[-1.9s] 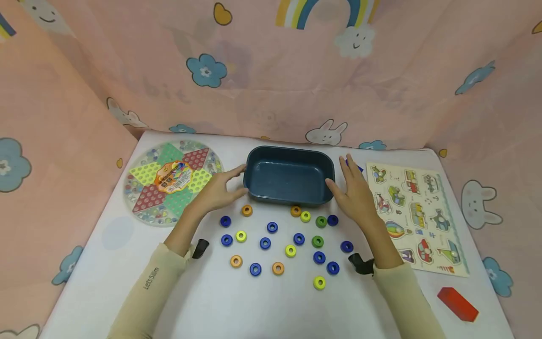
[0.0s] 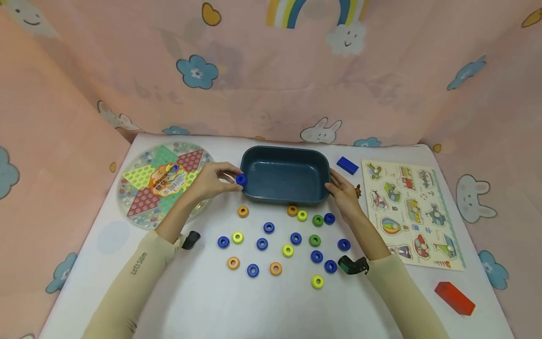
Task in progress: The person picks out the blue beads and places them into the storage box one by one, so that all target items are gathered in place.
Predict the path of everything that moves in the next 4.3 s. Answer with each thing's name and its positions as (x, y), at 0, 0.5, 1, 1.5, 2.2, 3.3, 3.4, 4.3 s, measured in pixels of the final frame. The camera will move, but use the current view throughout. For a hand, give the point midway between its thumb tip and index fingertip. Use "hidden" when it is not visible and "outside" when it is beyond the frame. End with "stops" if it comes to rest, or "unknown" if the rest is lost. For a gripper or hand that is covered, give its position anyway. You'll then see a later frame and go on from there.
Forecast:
blue ring bead: (241, 180) (266, 165) (277, 170) stops
blue ring bead: (224, 242) (224, 242) (224, 242) (224, 242) (224, 242) (221, 230) (224, 222) (272, 173)
left hand: (242, 182) (268, 168) (279, 172) (278, 166) (240, 210) (225, 231) (228, 224) (275, 175)

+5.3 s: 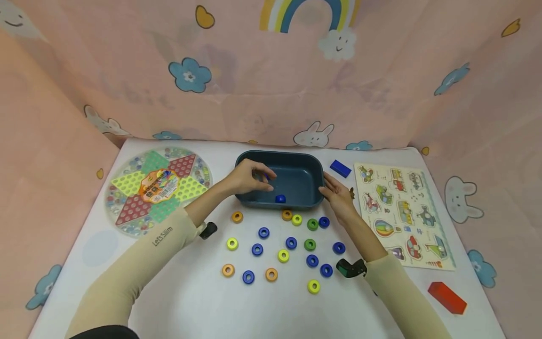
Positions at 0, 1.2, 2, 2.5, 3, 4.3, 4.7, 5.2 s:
blue ring bead: (257, 250) (259, 254) (266, 201) (272, 174) (269, 188) stops
blue ring bead: (248, 277) (248, 277) (248, 277) (248, 277) (248, 277) (248, 277) (249, 277) (255, 242)
left hand: (275, 184) (262, 258) (268, 204) (275, 178) (274, 176) (254, 276) (253, 282) (260, 246)

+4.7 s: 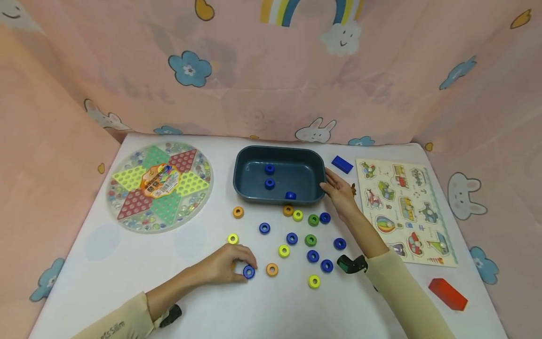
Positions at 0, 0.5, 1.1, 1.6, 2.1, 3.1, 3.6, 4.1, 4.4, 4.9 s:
blue ring bead: (249, 272) (255, 238) (271, 175) (278, 167) (312, 182) stops
blue ring bead: (264, 228) (264, 228) (264, 228) (264, 228) (264, 228) (265, 233) (266, 232) (273, 191) (274, 167) (276, 177)
left hand: (253, 278) (260, 242) (274, 178) (280, 168) (276, 176) (268, 236) (269, 235) (275, 194) (277, 170) (280, 163)

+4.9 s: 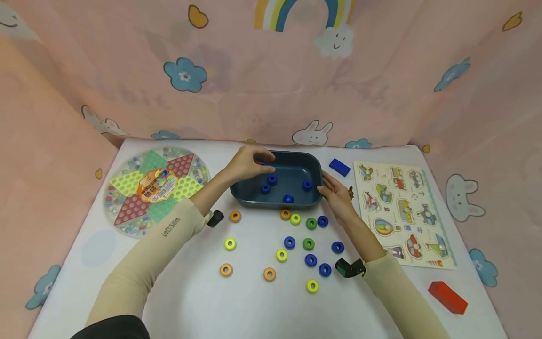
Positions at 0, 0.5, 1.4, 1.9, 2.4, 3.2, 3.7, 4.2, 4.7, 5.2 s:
blue ring bead: (290, 243) (290, 243) (290, 245) (291, 248) (290, 228) (258, 167) (241, 193) stops
left hand: (276, 165) (274, 177) (296, 247) (297, 251) (295, 230) (264, 166) (254, 162) (238, 173) stops

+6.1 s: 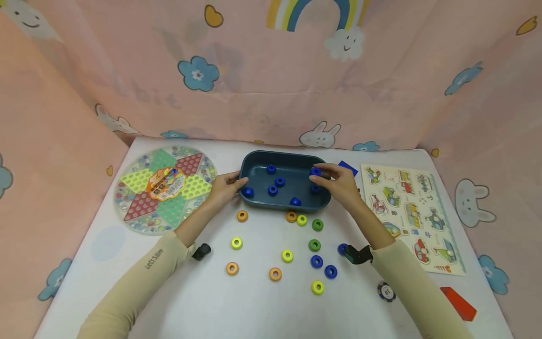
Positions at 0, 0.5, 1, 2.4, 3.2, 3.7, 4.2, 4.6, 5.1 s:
blue ring bead: (315, 172) (304, 166) (310, 173) stops
blue ring bead: (343, 250) (343, 250) (343, 250) (343, 253) (307, 186) (291, 175) (290, 182) stops
right hand: (315, 172) (304, 166) (316, 172) (343, 254) (309, 188) (292, 175) (304, 174) (318, 198) (319, 258)

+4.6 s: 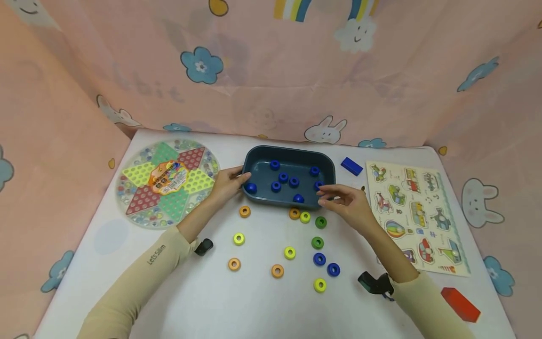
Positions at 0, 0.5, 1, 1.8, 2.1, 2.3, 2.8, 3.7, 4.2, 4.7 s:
blue ring bead: (319, 259) (319, 259) (319, 262) (313, 207) (303, 174) (298, 166) (297, 166) (285, 197) stops
right hand: (323, 196) (322, 257) (318, 265) (312, 209) (303, 175) (300, 168) (298, 167) (313, 212) (327, 266) (332, 269)

